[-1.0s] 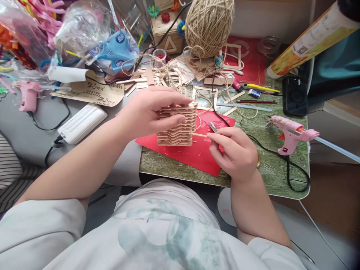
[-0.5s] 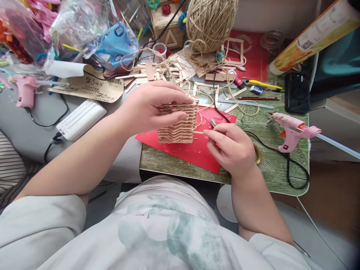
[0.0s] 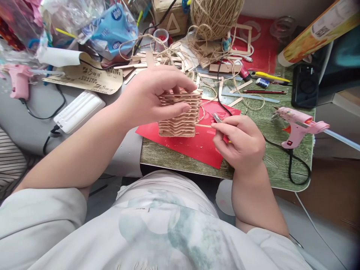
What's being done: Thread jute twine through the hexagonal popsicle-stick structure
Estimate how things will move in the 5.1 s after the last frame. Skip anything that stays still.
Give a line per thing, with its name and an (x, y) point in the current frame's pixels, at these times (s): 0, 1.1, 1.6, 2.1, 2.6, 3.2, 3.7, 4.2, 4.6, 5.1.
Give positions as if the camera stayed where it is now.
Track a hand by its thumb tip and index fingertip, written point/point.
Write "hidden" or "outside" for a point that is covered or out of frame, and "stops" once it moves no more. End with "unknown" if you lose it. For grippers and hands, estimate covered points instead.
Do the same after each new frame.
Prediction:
wooden popsicle stick: (208, 126) (205, 125) (206, 124) (210, 124) (217, 126) stops
left hand: (185, 108)/(195, 96) (187, 108)/(192, 94) (189, 106)/(193, 96) (187, 104)/(194, 95) (187, 107)/(193, 96) (187, 112)/(193, 95) (188, 112)/(188, 99) (189, 111)/(184, 98) (190, 110)/(187, 98) (189, 111)/(194, 98)
right hand: (218, 133)/(210, 126) (216, 129)/(205, 124) (215, 129)/(207, 123) (219, 130)/(214, 123) (222, 127)/(218, 124) (190, 78)/(195, 88) (183, 84)/(197, 86) (181, 91)/(199, 86) (184, 97)/(197, 89) (186, 87)/(197, 85)

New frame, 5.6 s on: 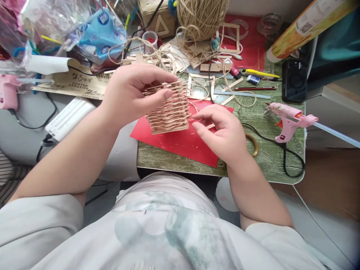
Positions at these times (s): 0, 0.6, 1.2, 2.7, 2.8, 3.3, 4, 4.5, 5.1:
wooden popsicle stick: (210, 126) (209, 124) (203, 118) (197, 116) (197, 115) (198, 116) (200, 113) (202, 120) (199, 126)
left hand: (172, 93)/(175, 83) (171, 94)/(175, 84) (173, 95)/(179, 87) (175, 101)/(180, 91) (175, 101)/(180, 91) (179, 103)/(179, 90) (179, 103)/(180, 90) (179, 104)/(179, 89) (179, 106)/(179, 90)
right hand: (194, 124)/(191, 122) (219, 127)/(210, 125) (217, 121)/(206, 119) (209, 119)/(198, 116) (209, 118)/(199, 115) (209, 119)/(201, 117) (213, 112)/(204, 109) (216, 122)/(210, 120) (211, 128)/(204, 128)

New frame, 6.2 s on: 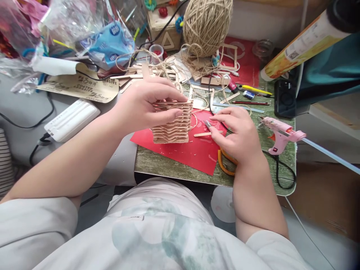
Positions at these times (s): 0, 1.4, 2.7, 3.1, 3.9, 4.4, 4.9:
right hand: (213, 126)/(209, 121) (177, 86)/(184, 89) (208, 116)/(201, 116) (174, 87)/(183, 94) (176, 90)/(183, 91) (206, 139)/(205, 139) (211, 138)/(206, 139)

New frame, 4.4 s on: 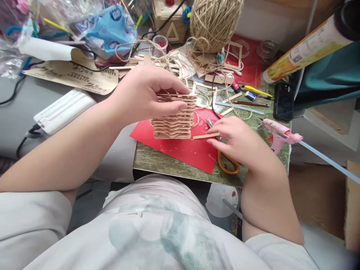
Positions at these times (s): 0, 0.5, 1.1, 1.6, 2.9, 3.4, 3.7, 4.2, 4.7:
wooden popsicle stick: (206, 136) (206, 135) (206, 138) (199, 138) (195, 136) (197, 136) (197, 139) (203, 137) (199, 132)
right hand: (208, 138)/(207, 139) (212, 138)/(207, 138) (215, 145)/(208, 136) (206, 147)/(195, 134) (203, 144)/(196, 135) (205, 144)/(202, 136) (205, 147)/(200, 142) (209, 145)/(206, 138) (203, 140)/(198, 131)

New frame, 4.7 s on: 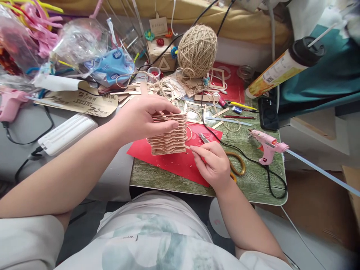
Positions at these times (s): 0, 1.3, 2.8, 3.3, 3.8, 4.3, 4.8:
wooden popsicle stick: (190, 148) (193, 149) (190, 146) (194, 146) (194, 148) (199, 144) (200, 146)
left hand: (176, 125)/(180, 117) (176, 122)/(183, 113) (178, 126)/(182, 117) (176, 123)/(183, 116) (176, 123)/(181, 115) (178, 129)/(184, 121) (182, 121)/(186, 115)
right hand: (196, 154)/(190, 147) (200, 157)/(197, 151) (195, 150)/(188, 145) (199, 151)/(194, 146) (201, 155)/(197, 148) (205, 144)/(200, 142) (200, 153)/(198, 145)

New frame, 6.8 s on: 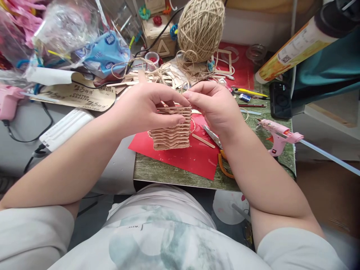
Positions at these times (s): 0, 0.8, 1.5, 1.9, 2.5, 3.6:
wooden popsicle stick: (204, 141) (201, 139) (196, 145) (196, 142) (192, 142) (192, 144)
right hand: (182, 94)/(188, 97) (209, 144)/(205, 145) (209, 152)/(197, 147) (208, 152)/(195, 146) (203, 148)/(192, 145) (202, 151)/(193, 143)

